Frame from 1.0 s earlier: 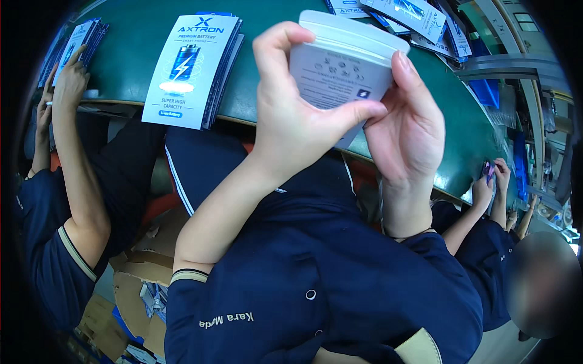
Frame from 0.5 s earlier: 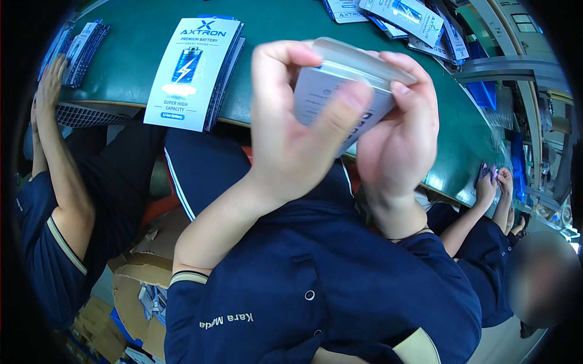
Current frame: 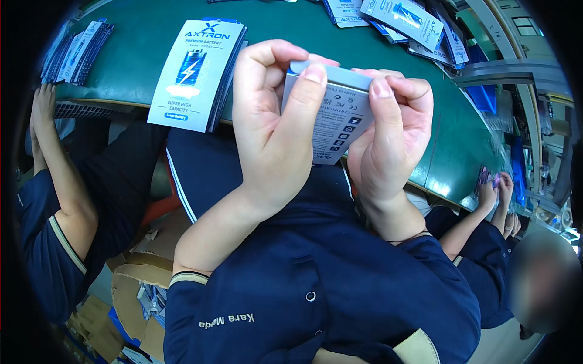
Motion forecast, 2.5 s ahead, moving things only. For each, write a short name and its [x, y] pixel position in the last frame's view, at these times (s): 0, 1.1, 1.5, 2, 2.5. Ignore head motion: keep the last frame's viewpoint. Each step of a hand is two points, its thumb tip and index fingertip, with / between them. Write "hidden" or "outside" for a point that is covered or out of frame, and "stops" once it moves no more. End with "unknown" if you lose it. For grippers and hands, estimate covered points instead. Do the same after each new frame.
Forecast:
white and blue Axtron battery box: [330, 111] [205, 57] [162, 36] [133, 28] [126, 30]
stack of Axtron battery boxes: [196, 75] [186, 85] [165, 50] [145, 35] [142, 35]
left hand: [316, 70]/[300, 51] [229, 108]/[152, 108] [186, 79]/[134, 67] [165, 68]/[108, 59] [151, 68]/[103, 57]
right hand: [374, 89]/[393, 82] [239, 34]/[236, 9] outside outside outside

